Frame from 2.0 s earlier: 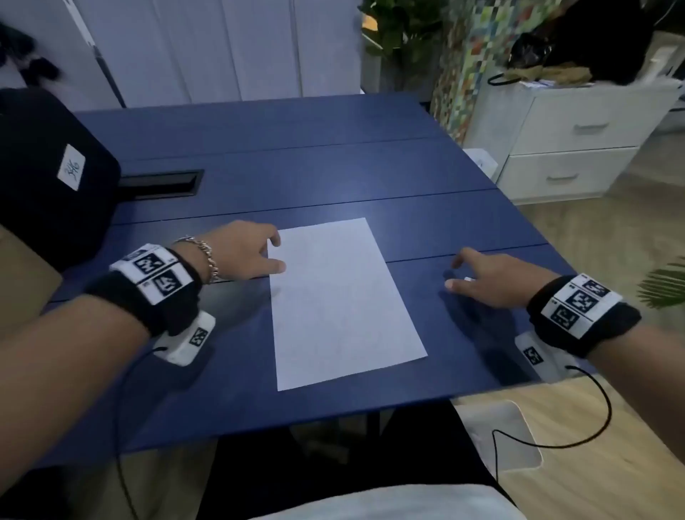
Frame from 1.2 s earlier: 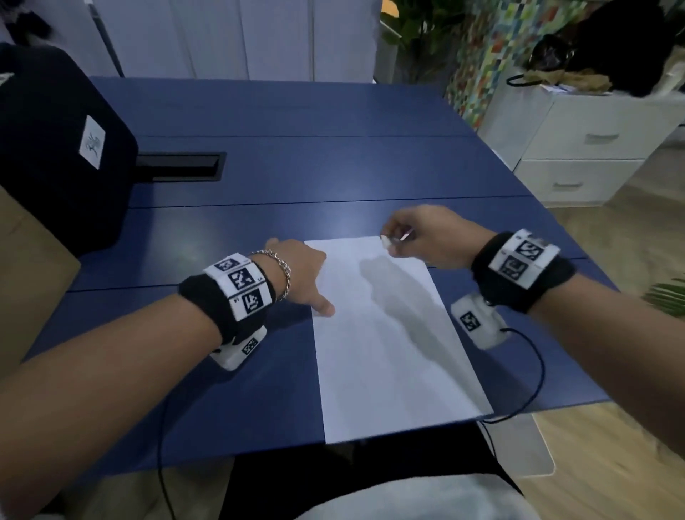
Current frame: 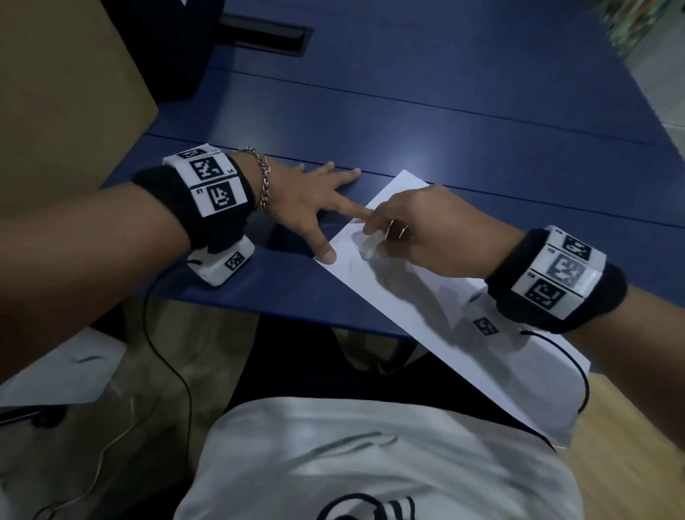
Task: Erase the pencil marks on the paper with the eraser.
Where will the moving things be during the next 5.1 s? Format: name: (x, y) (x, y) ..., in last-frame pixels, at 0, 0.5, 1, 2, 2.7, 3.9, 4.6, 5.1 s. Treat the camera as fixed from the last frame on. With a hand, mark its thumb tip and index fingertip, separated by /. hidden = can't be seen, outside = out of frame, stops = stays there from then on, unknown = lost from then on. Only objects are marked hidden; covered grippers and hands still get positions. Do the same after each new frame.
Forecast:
white sheet of paper: (447, 302) (449, 297) (447, 296) hidden hidden (462, 326) (468, 340) (469, 338)
small white eraser: (383, 235) (366, 236) (364, 235) hidden (362, 256) (429, 245) (413, 207) (413, 209)
right hand: (379, 248)/(368, 230) (370, 244)/(360, 230) (368, 243)/(363, 236) (369, 263)/(353, 249) (366, 266)/(362, 251) (437, 255)/(434, 244) (421, 211)/(413, 205) (420, 210)/(404, 201)

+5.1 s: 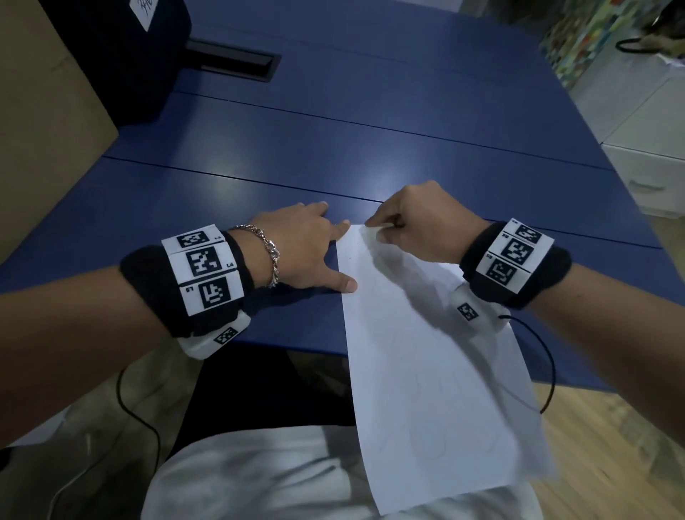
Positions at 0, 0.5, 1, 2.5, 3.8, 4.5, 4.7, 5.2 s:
white sheet of paper: (433, 356) (434, 355) (432, 354) (433, 358) (443, 314) (438, 309) stops
small white eraser: (376, 231) (374, 248) (379, 235) hidden (376, 273) (369, 273) (363, 287) (374, 271)
left hand: (361, 286)/(348, 218) (360, 288)/(346, 219) (359, 288)/(347, 219) (362, 289)/(348, 220) (359, 309)/(368, 235) stops
right hand: (383, 231)/(367, 222) (383, 246)/(372, 241) (389, 233)/(379, 231) (377, 243)/(366, 243) (380, 274)/(375, 266) (373, 271)/(372, 268) (367, 285)/(370, 283) (379, 271)/(378, 269)

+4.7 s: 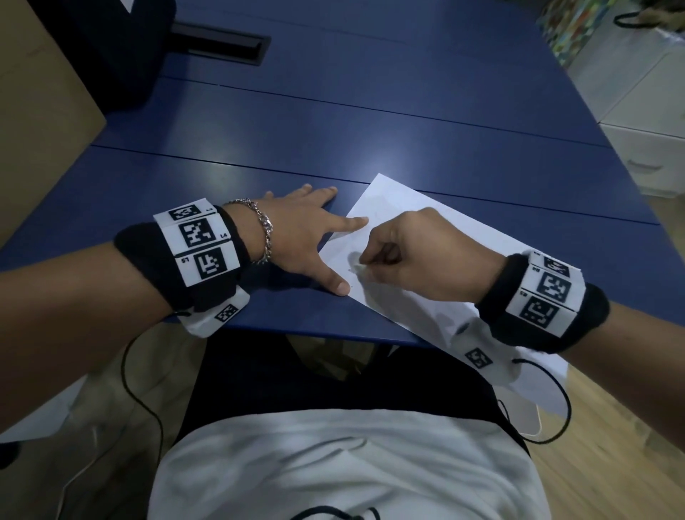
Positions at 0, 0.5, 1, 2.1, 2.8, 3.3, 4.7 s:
white sheet of paper: (437, 287) (436, 288) (440, 289) (443, 285) (438, 290) (441, 287) (418, 329)
small white eraser: (360, 269) (371, 253) (369, 259) (374, 259) (369, 240) (365, 252) (392, 237)
left hand: (351, 294)/(365, 217) (352, 294)/(364, 217) (351, 294)/(366, 217) (351, 293)/(366, 216) (351, 295)/(366, 214) (350, 293)/(364, 214) (372, 275)/(371, 202)
right hand: (364, 267)/(367, 265) (376, 253)/(374, 251) (376, 264)/(373, 260) (376, 256)/(374, 258) (369, 245)/(368, 238) (372, 255)/(368, 251) (399, 238)/(400, 235)

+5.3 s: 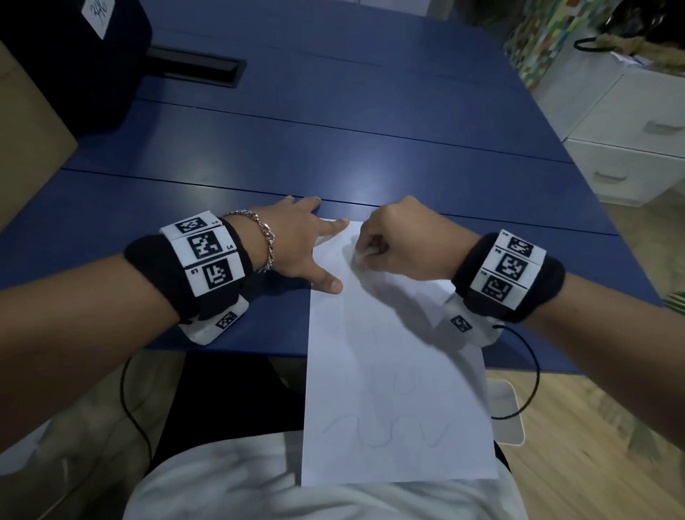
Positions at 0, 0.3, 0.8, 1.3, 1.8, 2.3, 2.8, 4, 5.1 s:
white sheet of paper: (392, 345) (392, 345) (393, 345) (416, 320) (420, 320) (420, 318) (420, 317) (373, 335) (367, 337)
small white eraser: (360, 257) (363, 251) (379, 246) (383, 256) (354, 247) (357, 244) (357, 255) (401, 256) (375, 224)
left hand: (343, 292)/(344, 220) (340, 291)/(344, 219) (341, 292)/(342, 222) (337, 289)/(346, 223) (337, 289)/(345, 219) (336, 289)/(344, 219) (336, 289)/(344, 218) (324, 262)/(341, 213) (363, 288)/(335, 230)
right hand: (370, 258)/(370, 257) (374, 253)/(374, 254) (383, 249)/(381, 246) (389, 263)/(379, 253) (361, 254)/(362, 244) (362, 253)/(364, 243) (361, 262)/(363, 252) (405, 261)/(404, 253) (380, 227)/(377, 224)

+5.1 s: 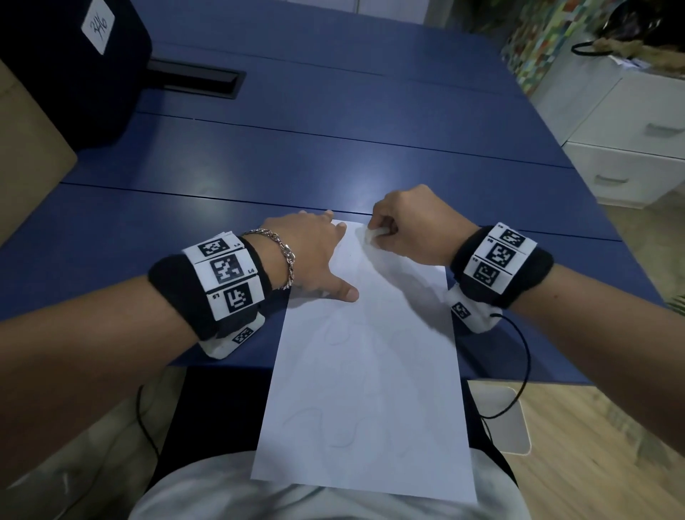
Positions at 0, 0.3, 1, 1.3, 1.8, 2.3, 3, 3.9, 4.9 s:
small white eraser: (375, 234) (372, 234) (383, 234) (381, 233) (379, 238) (381, 242) (377, 236) (384, 239) (401, 259)
left hand: (363, 300)/(335, 240) (362, 300)/(335, 237) (358, 299)/(339, 227) (369, 310)/(354, 228) (369, 309)/(355, 226) (372, 311)/(360, 227) (372, 311)/(358, 226) (374, 313)/(356, 224) (377, 311)/(353, 224)
right hand: (380, 237)/(377, 234) (378, 237)/(375, 232) (390, 235)/(390, 233) (388, 234)/(385, 233) (387, 238)/(385, 239) (386, 247)/(382, 238) (381, 244)/(378, 235) (389, 244)/(385, 236) (406, 264)/(400, 255)

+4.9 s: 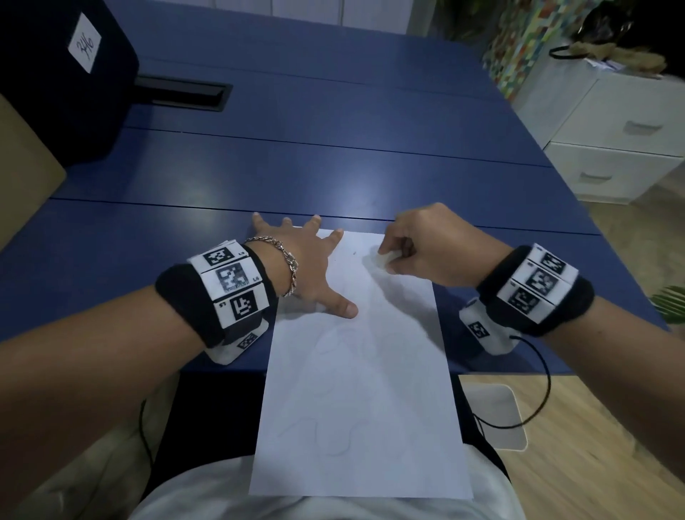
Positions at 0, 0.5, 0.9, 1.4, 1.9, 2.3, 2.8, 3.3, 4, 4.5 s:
white sheet of paper: (360, 352) (415, 327) stops
small white eraser: (386, 259) (398, 256) (370, 259) (369, 263) (368, 249) (381, 271) (356, 262) (356, 244) (359, 243) (355, 256)
left hand: (364, 311)/(339, 228) (347, 304)/(343, 240) (348, 305)/(348, 236) (348, 306)/(348, 237) (349, 305)/(348, 236) (349, 299)/(347, 242) (341, 302)/(348, 229) stops
right hand: (391, 264)/(385, 256) (401, 260)/(398, 256) (373, 263)/(369, 256) (373, 269)/(370, 259) (374, 251)/(371, 247) (389, 272)/(385, 271) (362, 264)/(357, 258) (361, 249)/(357, 244) (364, 247)/(361, 243) (359, 261)/(356, 252)

